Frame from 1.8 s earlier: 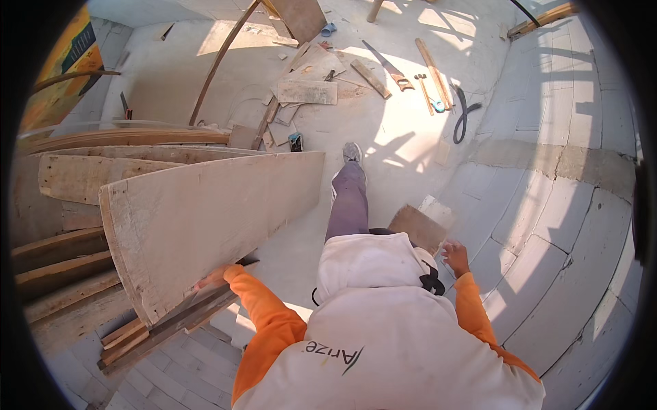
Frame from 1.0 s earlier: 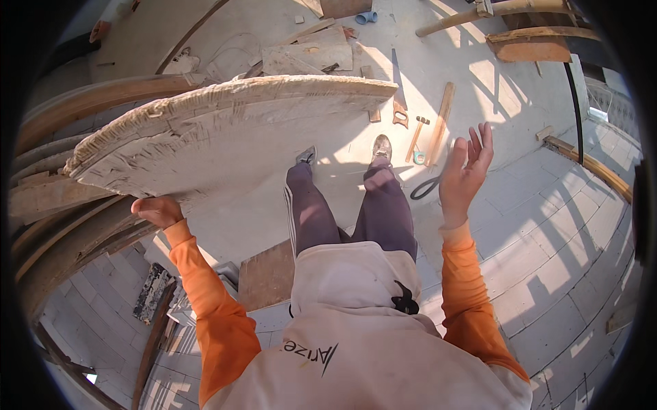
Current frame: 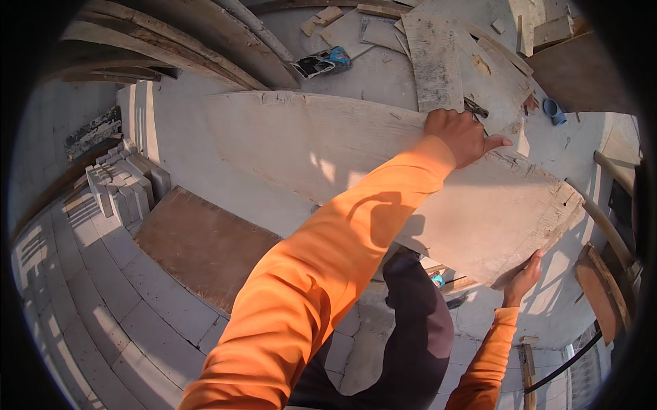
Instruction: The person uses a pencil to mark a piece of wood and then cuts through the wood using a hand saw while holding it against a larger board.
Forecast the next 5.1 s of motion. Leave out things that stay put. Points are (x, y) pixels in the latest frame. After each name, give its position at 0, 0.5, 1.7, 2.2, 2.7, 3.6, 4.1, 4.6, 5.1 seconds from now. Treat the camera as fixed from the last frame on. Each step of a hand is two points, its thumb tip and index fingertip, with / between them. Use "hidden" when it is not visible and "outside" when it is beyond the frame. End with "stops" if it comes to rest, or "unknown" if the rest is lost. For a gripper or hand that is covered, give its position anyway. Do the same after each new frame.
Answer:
large pale plywood board: (400, 179) (390, 161) (403, 173) (381, 214) (378, 213) (384, 212) (390, 209) (377, 218) (375, 220)
short wooden block: hidden hidden hidden (434, 145) (458, 102) (485, 144) (498, 119) (433, 143) (460, 49)
small dark-stained plywood offcut: (435, 59) (435, 59) (435, 59) (435, 59) (440, 53) (452, 84) (419, 70) (409, 84) (440, 10)
wide plywood offcut with a chipped hole: (488, 82) (488, 82) (488, 82) (488, 82) (496, 77) (497, 108) (468, 58) (445, 33) (445, 33)
red-handled pincers: (474, 108) (474, 108) (474, 108) (474, 108) (464, 94) (464, 101) stops
left hand: (507, 147)/(461, 146) (456, 120)/(426, 121) (418, 121)/(390, 123) (427, 220)/(392, 211) (427, 226)/(390, 213) (425, 227)/(388, 215) (426, 220)/(388, 207) (424, 232)/(392, 213) (413, 218)/(379, 211)
right hand: (540, 252)/(529, 244) (506, 207)/(494, 208) (473, 183)/(495, 174) (444, 175)/(444, 155) (474, 131)/(470, 113) (483, 171)/(491, 156) (500, 130)/(507, 120) (452, 160)/(447, 142) (474, 74)/(472, 58)

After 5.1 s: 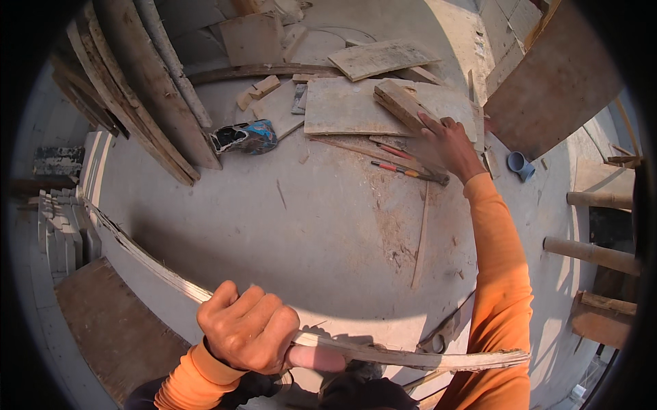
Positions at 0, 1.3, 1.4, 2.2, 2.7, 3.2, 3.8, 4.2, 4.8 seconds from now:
large pale plywood board: (287, 343) (291, 313) (290, 308) (319, 253) (315, 257) (310, 254) stops
long wooden batten: (510, 360) (510, 360) (510, 360) (510, 360) (510, 360) (510, 360) (467, 378) (474, 381) (464, 291)
short wooden block: (409, 111) (436, 167) (426, 232) (450, 266) stops
left hand: (336, 344)/(273, 331) (344, 315)/(280, 306) (341, 308)/(279, 299) (366, 182)/(335, 192) (375, 186)/(341, 201) (361, 176)/(338, 185) (350, 222)/(343, 200) (348, 190)/(338, 176) (368, 198)/(355, 176)
right hand: (426, 135)/(423, 115) (440, 191)/(449, 172) (429, 238)/(446, 216) (444, 296)/(443, 293) (457, 279)/(452, 285) (451, 260)/(452, 263) (460, 380)/(475, 388) (456, 382)/(464, 388) (411, 309)/(440, 300)

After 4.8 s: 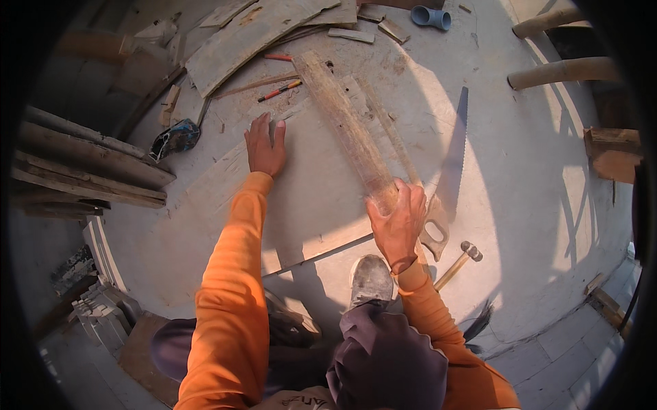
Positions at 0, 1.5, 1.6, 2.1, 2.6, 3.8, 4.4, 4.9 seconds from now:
long wooden batten: (354, 143) (366, 171) (365, 170) (370, 171) (373, 171) (371, 180) (373, 184) (386, 182)
left hand: (282, 123)/(266, 114) (339, 102)/(317, 96) (336, 103)/(316, 98) (332, 103)/(312, 97) (333, 100)/(312, 95) (335, 96)/(304, 93) (336, 94)/(308, 92) (332, 97)/(315, 93)
right hand: (372, 202)/(398, 179) (395, 273)/(408, 241) (394, 274)/(407, 242) (399, 273)/(414, 241) (401, 272)/(414, 240) (427, 261)/(434, 243) (429, 302)/(433, 298) (426, 262)/(435, 252)

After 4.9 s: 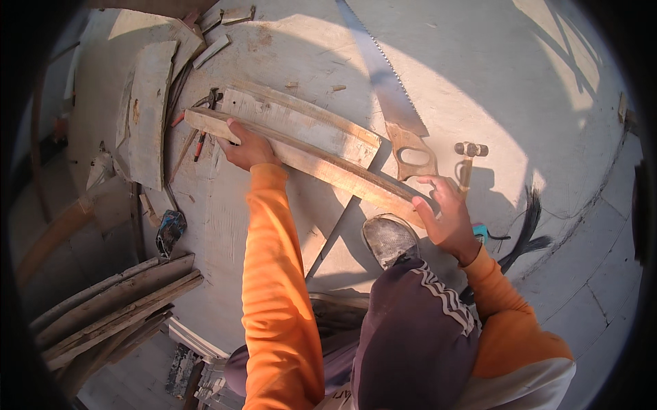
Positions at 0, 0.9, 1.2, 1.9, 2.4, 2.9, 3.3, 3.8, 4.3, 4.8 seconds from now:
long wooden batten: (308, 160) (300, 155) (299, 157) (300, 156) (307, 156) (297, 152) stops
right hand: (420, 198)/(425, 180) (404, 215)/(409, 186) (400, 219)/(407, 188) (400, 218)/(408, 188) (389, 149)/(385, 117) (242, 97)/(245, 93) (240, 103)/(237, 99) (242, 102)/(238, 97) stops

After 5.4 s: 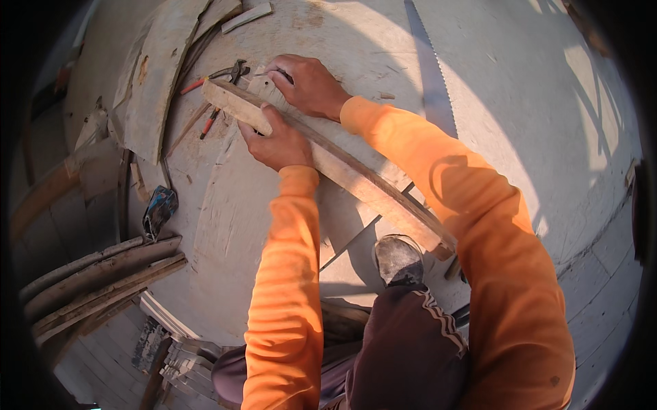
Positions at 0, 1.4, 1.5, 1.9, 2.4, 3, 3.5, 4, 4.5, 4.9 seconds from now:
thin marking pencil: (263, 74) (301, 113) (304, 116) (320, 129) (341, 145) hidden hidden hidden hidden hidden
left hand: (266, 103)/(250, 106) (256, 112)/(256, 109) stops
right hand: (272, 74)/(270, 72) (313, 120)/(315, 117) (308, 110)/(310, 109) (260, 88)/(260, 84) (346, 140)/(344, 137) (262, 91)/(263, 86) (259, 87)/(258, 83) (350, 147)/(335, 136) (311, 119)/(311, 114) (398, 177)/(388, 166)

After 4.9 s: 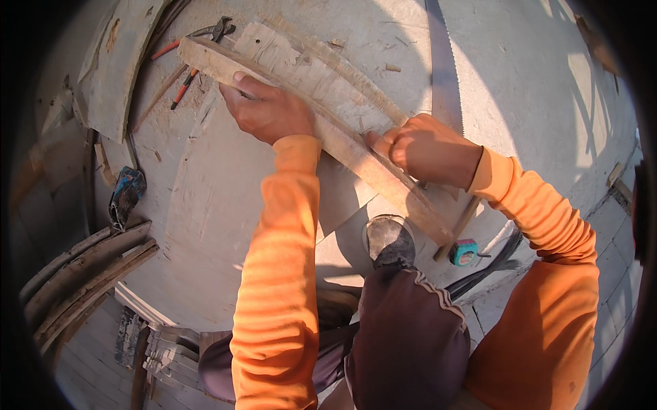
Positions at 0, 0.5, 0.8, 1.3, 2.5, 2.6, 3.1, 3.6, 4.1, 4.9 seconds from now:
left hand: (239, 76)/(237, 72) (246, 64)/(235, 74) stops
right hand: (400, 154)/(390, 142) (349, 117)/(347, 111) (430, 189)/(417, 174) (392, 154)/(369, 140) (428, 194)/(412, 174) (427, 194)/(413, 172) (393, 148)/(372, 130) (383, 147)/(357, 133) (353, 114)/(324, 99) (433, 193)/(417, 176)

